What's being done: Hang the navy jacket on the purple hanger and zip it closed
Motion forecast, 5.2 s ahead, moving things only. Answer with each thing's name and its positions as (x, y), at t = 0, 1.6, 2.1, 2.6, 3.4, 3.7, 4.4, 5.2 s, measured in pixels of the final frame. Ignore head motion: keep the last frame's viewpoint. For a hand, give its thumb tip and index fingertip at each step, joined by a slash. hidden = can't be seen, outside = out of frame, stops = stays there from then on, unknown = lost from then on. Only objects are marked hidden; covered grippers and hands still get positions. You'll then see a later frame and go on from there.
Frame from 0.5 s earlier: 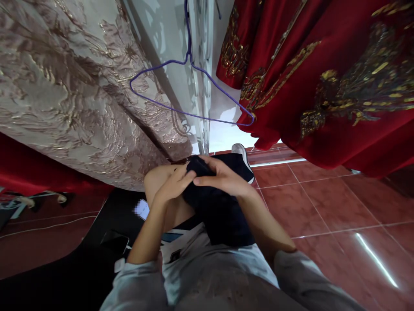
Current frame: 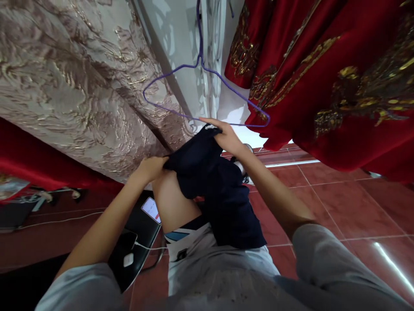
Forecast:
navy jacket: (215, 183) (228, 138) (230, 135) (217, 184) (218, 146) (217, 145) (216, 150) (214, 151)
purple wire hanger: (204, 91) (215, 87) (213, 84) (151, 115) (247, 65) (223, 70) (231, 84) (231, 84)
left hand: (166, 169)/(168, 161) (158, 135)/(157, 131) (163, 132)/(155, 122) (163, 116)/(166, 125) (141, 144)/(163, 132) (177, 148)/(164, 135) (184, 168)/(168, 161) (215, 166)/(216, 164)

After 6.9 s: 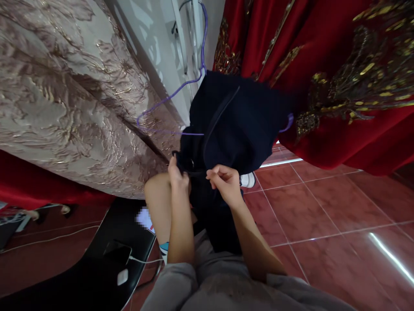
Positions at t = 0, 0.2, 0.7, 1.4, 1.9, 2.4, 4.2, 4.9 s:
navy jacket: (226, 147) (223, 164) (222, 201) (216, 187) (218, 194) (217, 189) (218, 154) (217, 215)
purple wire hanger: (206, 99) (206, 99) (206, 99) (206, 99) (206, 99) (206, 99) (202, 95) (191, 170)
left hand: (178, 150)/(179, 158) (206, 156)/(201, 159) (215, 159)/(217, 159) (194, 169)/(187, 168) (202, 178)/(199, 178) (188, 190)/(184, 186) (166, 96)/(172, 91) (196, 185)/(202, 181)
right hand: (209, 170)/(211, 180) (243, 159)/(241, 169) (218, 165)/(211, 176) (219, 132)/(212, 138) (210, 139)/(220, 151) (208, 120)/(214, 130) (286, 89)/(260, 111) (220, 195)/(220, 186)

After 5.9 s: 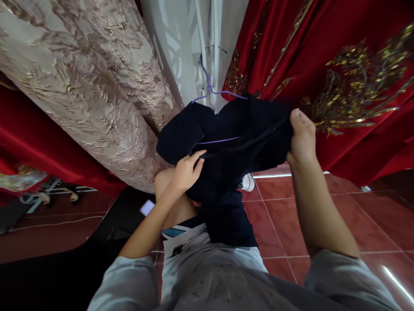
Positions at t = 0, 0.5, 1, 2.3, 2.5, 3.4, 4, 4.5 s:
navy jacket: (217, 160) (220, 152) (220, 154) (222, 151) (220, 165) (216, 179) (213, 175) (216, 174)
left hand: (202, 159)/(206, 151) (212, 171)/(214, 166) (215, 174)/(216, 174) unknown
right hand: (293, 107)/(283, 115) (218, 169)/(215, 181) (216, 174)/(215, 184) (208, 167)/(207, 175) (219, 166)/(217, 174) (218, 145)/(222, 147) (232, 131)/(239, 139) (229, 140)/(235, 146)

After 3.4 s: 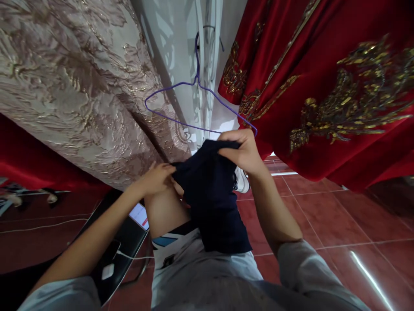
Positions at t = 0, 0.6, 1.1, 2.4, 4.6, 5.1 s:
navy jacket: (213, 190) (209, 182) (212, 181) (219, 152) (210, 158) (211, 155)
purple wire hanger: (199, 105) (216, 109) (213, 112) (207, 103) (218, 106) (218, 106)
right hand: (216, 150)/(221, 153) (231, 134)/(238, 143) (228, 144)/(234, 150) unknown

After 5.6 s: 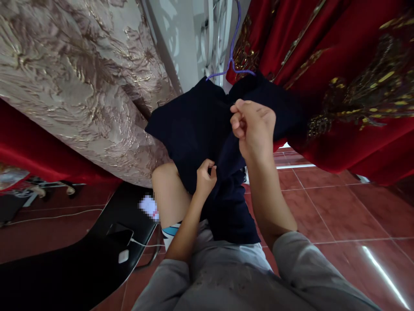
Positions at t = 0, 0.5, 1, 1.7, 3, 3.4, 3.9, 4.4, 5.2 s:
navy jacket: (215, 147) (228, 148) (224, 148) (229, 197) (218, 167) (230, 162) (235, 149) (233, 139) (205, 190)
purple wire hanger: (228, 88) (228, 88) (228, 88) (228, 88) (233, 97) (230, 92) (223, 89) (227, 88) (177, 160)
left hand: (215, 168)/(216, 169) (231, 110)/(228, 109) (175, 132)/(177, 131) (233, 145)/(236, 149) (173, 106)/(175, 104) (182, 104)/(190, 102) (186, 89)/(186, 82) (187, 93)/(190, 87) (177, 162)/(177, 167)
right hand: (234, 97)/(227, 116) (232, 109)/(232, 124) (218, 160)/(223, 168) (217, 161)/(216, 157) (239, 129)/(247, 138) (277, 128)/(297, 100) unknown

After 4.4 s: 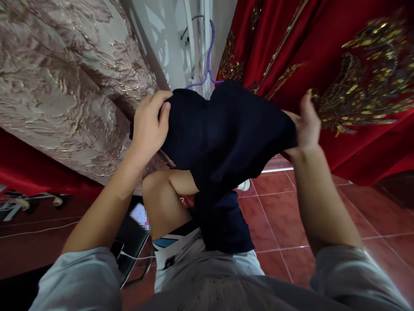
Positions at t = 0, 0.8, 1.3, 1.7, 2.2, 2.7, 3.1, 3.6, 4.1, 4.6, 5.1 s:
navy jacket: (220, 147) (191, 200) (199, 154) (203, 143) (206, 153) (210, 153) (211, 151) (211, 152) (210, 150) (210, 158) (213, 175)
purple wire hanger: (210, 99) (164, 169) (180, 98) (187, 73) (199, 104) stops
left hand: (172, 103)/(175, 98) (163, 172)/(163, 177) (152, 127)/(154, 114) (193, 158)/(196, 139) (193, 173)/(195, 172) (204, 178)/(194, 179) (203, 179)/(196, 176) (207, 177)/(208, 177) (211, 168)/(210, 165) (153, 107)/(158, 111) unknown
right hand: (293, 96)/(265, 110) (216, 174)/(210, 146) (254, 82)/(252, 98) (276, 68)/(277, 94) (249, 164)/(249, 166) (207, 176)/(205, 179) (212, 176)/(208, 183) (208, 173)/(208, 185) (213, 110)/(211, 132) (207, 143)/(205, 155) (211, 174)/(209, 182)

